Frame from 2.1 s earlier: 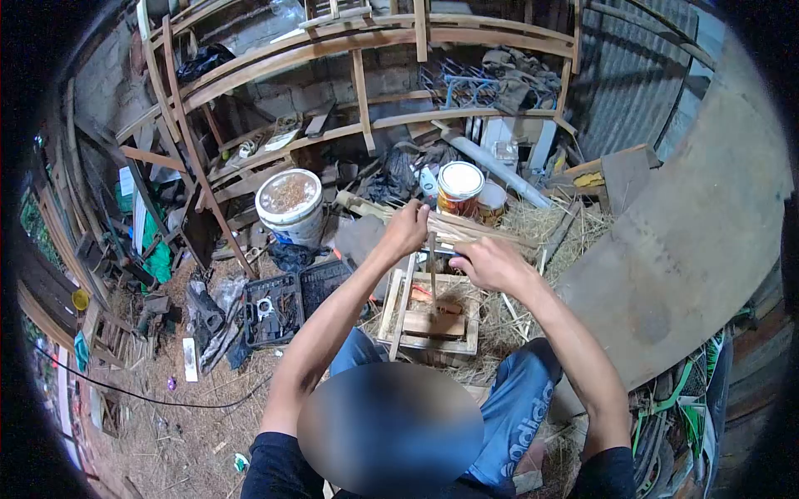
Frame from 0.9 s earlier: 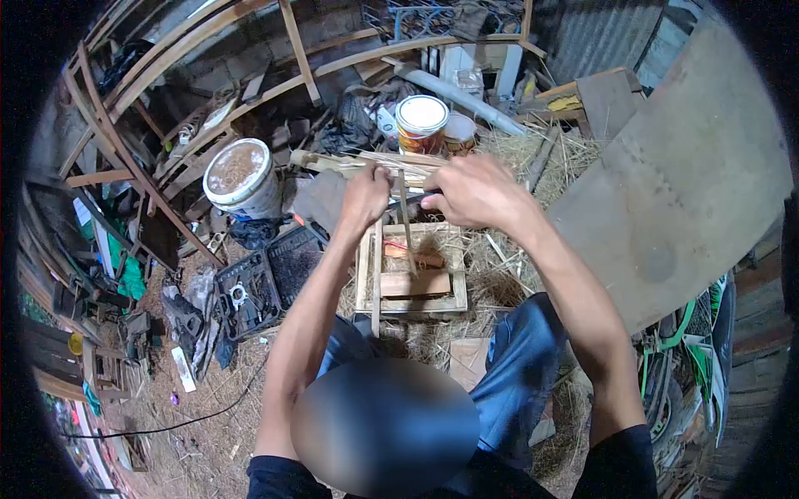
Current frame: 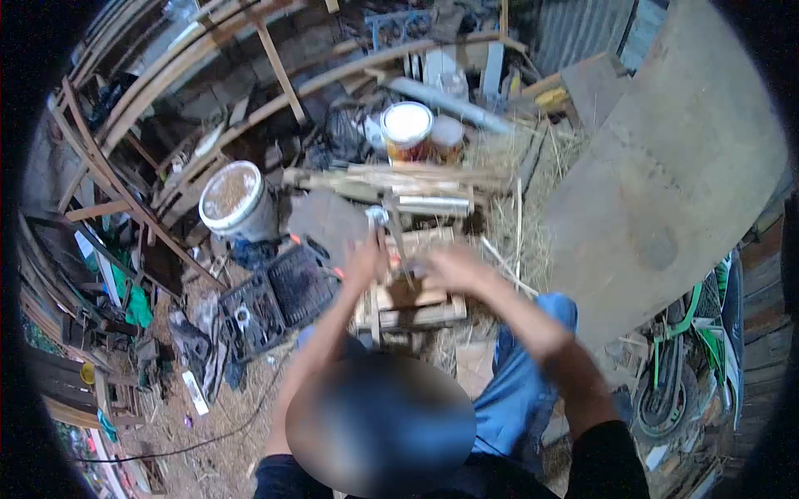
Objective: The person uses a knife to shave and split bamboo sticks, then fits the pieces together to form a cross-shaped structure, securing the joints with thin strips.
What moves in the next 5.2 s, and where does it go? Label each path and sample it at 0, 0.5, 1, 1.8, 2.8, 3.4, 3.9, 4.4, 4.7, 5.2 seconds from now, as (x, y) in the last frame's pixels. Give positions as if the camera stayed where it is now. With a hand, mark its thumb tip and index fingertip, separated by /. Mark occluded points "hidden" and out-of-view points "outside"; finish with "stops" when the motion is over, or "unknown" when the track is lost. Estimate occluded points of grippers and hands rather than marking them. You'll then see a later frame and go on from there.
knife with black handle: (407, 267) (417, 285) (415, 283) hidden hidden hidden (386, 253) (401, 222) (395, 215) (377, 242)
thin bamboo stick: (398, 237) (420, 275) (438, 262) (408, 281) (399, 252) (312, 249) (359, 246) (316, 252) (338, 266) (339, 244)
thin split bamboo strip: hidden hidden hidden hidden hidden hidden (363, 244) (361, 211) (384, 250) (384, 250)
left hand: (383, 234)/(376, 232) (397, 239)/(394, 232) (399, 248)/(397, 247) (432, 270)/(429, 250) (421, 238)/(416, 257) (247, 194)/(268, 205) (298, 204)/(315, 210) (275, 219)/(295, 215) (276, 221)/(287, 218) (277, 206)/(294, 211)
right hand: (423, 272)/(420, 267) (428, 286)/(432, 279) (425, 288)/(427, 287) (425, 301)/(414, 289) (412, 298)/(411, 288) (439, 306)/(446, 296) (389, 269)/(391, 260) (408, 231)/(409, 220) (400, 233)/(407, 232) (382, 270)/(383, 261)

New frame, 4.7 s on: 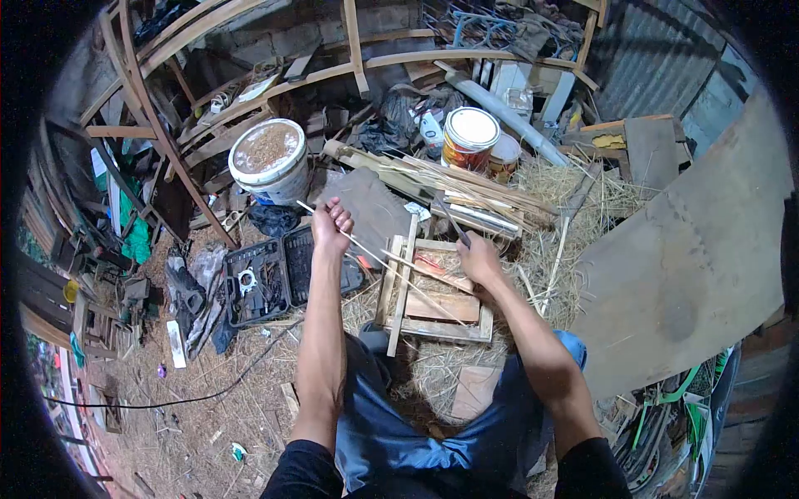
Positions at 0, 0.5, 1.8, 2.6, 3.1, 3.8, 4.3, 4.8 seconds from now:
knife with black handle: (454, 225) (438, 252) (474, 236) (478, 244) (523, 221) (578, 199) (563, 192) (556, 209)
thin bamboo stick: (378, 262) (395, 242) (500, 178) (509, 197) (518, 250) (503, 234) (502, 241) (511, 242)
left hand: (321, 194)/(335, 195) (332, 179)/(349, 190) (455, 236)/(461, 237) (480, 259)/(476, 256) (469, 312)/(476, 304) (452, 293)/(456, 295) (444, 297)/(443, 303) (465, 311)/(456, 312)
right hand: (456, 245)/(461, 246) (437, 284)/(438, 273) (496, 243)/(494, 224) (505, 230)/(506, 235) (556, 231)/(554, 234) (549, 209)/(542, 201) (525, 225)/(527, 215) (524, 219)/(533, 211)

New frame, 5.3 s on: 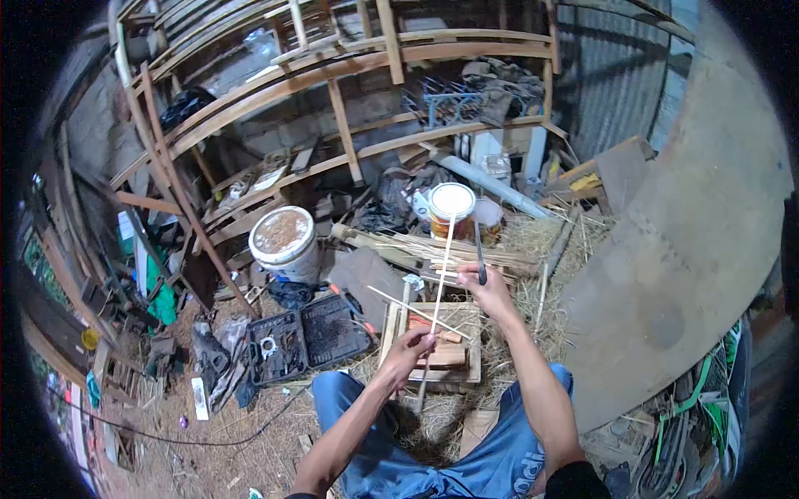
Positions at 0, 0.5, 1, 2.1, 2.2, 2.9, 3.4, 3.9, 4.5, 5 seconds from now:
knife with black handle: (479, 254) (439, 299) (427, 291) (413, 343) (421, 350) (431, 363) (405, 350) (405, 354) (404, 336) (430, 363)
thin bamboo stick: (441, 287) (389, 272) (379, 290) (398, 325) (402, 329) (388, 333) (377, 328) (370, 334) (389, 335) (383, 333)
left hand: (432, 333)/(436, 332) (410, 294)/(409, 290) (373, 281)/(372, 278) (397, 326)/(393, 318) (395, 326)/(392, 319) (389, 330)/(388, 327) (391, 335)/(391, 331) (382, 339)/(384, 336) (397, 337)/(396, 334) (394, 338)/(395, 336)
right hand: (458, 276)/(460, 270) (429, 314)/(428, 304) (429, 308)/(430, 304) (429, 364)/(430, 358) (435, 370)/(436, 361) (438, 379)/(441, 374) (408, 360)/(416, 354) (422, 373)/(424, 367) (413, 360)/(417, 359) (440, 375)/(444, 373)

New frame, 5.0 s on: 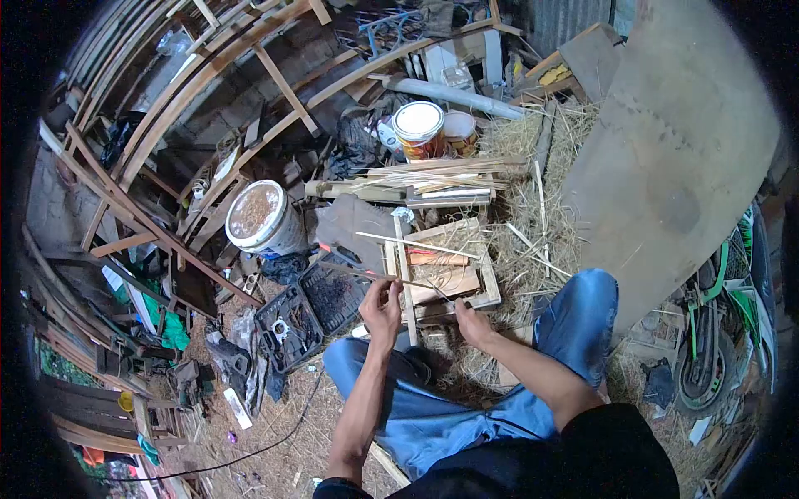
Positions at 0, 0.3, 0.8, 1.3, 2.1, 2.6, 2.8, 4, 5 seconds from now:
knife with black handle: (443, 296) (440, 295) (445, 296) (440, 263) (418, 243) (452, 177) (475, 160) (431, 204) (424, 235)
thin bamboo stick: (381, 278) (382, 282) (387, 279) (363, 249) (424, 171) (439, 204) (448, 231) (424, 217) (317, 247)
left hand: (395, 280)/(395, 278) (394, 284)/(394, 282) (393, 276)/(391, 274) (373, 260)/(374, 248) (424, 253)/(431, 247) (430, 272)/(437, 265) (425, 318)/(434, 307) (420, 272)/(423, 251) (360, 254)/(362, 248)
right hand: (457, 306)/(461, 302) (454, 311)/(454, 305) (456, 308)/(459, 303) (442, 272)/(448, 267) (444, 218)/(450, 220) (474, 175)/(480, 179) (502, 158)/(501, 164) (458, 190)/(461, 196) (411, 251)/(413, 249)

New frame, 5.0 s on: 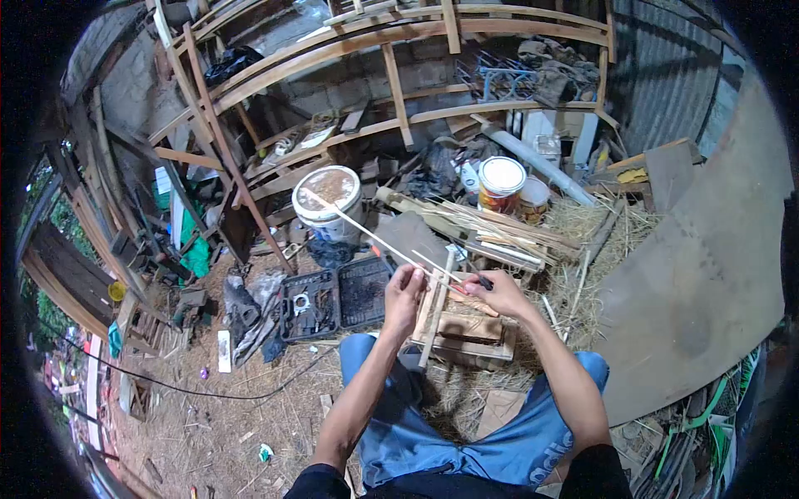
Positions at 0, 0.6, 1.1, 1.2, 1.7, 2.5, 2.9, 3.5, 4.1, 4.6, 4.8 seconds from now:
knife with black handle: (479, 276) (495, 250) (522, 240) (502, 258) (487, 288) (444, 301) (471, 315) (478, 319) (463, 328) stops
thin bamboo stick: (390, 248) (406, 255) (434, 218) (419, 236) (427, 290) (416, 294) (407, 295) (413, 282) (421, 299) (420, 292) (419, 287)
left hand: (423, 269)/(426, 265) (312, 224)/(321, 219) (309, 227)/(330, 236) (352, 233)/(365, 238) (420, 279)/(421, 279) (430, 294)/(431, 292) (437, 295)/(440, 294) (423, 285)/(423, 284) (436, 301)/(439, 299) (436, 294)/(438, 293) (437, 291)/(436, 290)
right hand: (465, 284)/(465, 284) (490, 273)/(490, 279) (511, 261)/(509, 267) (493, 269)/(492, 275) (490, 307)/(494, 304) (459, 329)/(461, 327) (473, 332)/(477, 331) (477, 332)/(479, 330) (470, 347)/(471, 349) (465, 341)/(468, 341) (463, 338)/(467, 337)

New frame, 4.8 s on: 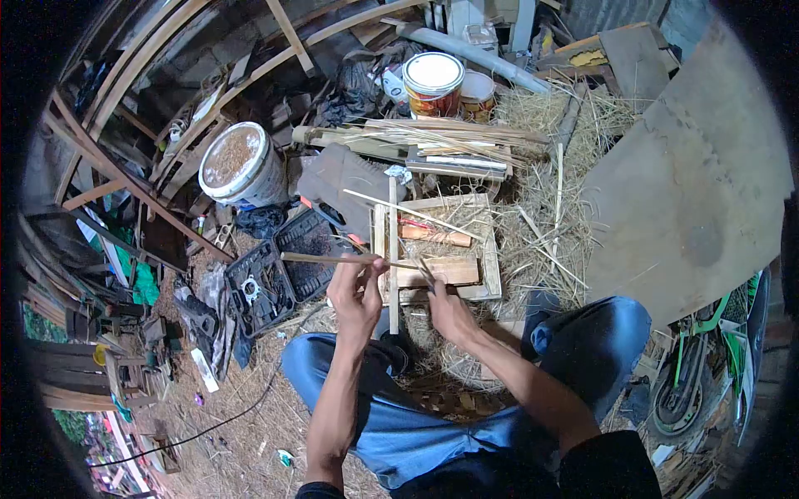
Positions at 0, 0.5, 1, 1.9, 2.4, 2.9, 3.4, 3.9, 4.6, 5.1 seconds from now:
knife with black handle: (427, 273) (434, 282) (405, 212) (465, 155) (372, 278) (509, 139) (386, 284) (469, 159) (509, 123) (395, 258)
thin bamboo stick: (351, 261) (379, 260) (361, 237) (414, 271) (399, 262) (416, 277) (399, 256) (398, 259) (408, 268) (410, 256)
left hand: (377, 258)/(376, 256) (376, 249)/(375, 247) (362, 249)/(366, 228) (408, 274)/(417, 255) (388, 277)/(395, 251) (401, 296)/(410, 267) (389, 277)/(395, 248) (392, 272)/(398, 246) (400, 282)/(411, 257) (400, 269)/(410, 273)
right hand: (435, 293)/(440, 289) (442, 297)/(448, 293) (444, 220)/(446, 209) (486, 151)/(494, 148) (406, 271)/(407, 257) (531, 133)/(533, 137) (421, 262)/(427, 252) (489, 171)/(491, 169) (518, 134)/(524, 137) (421, 254)/(430, 240)

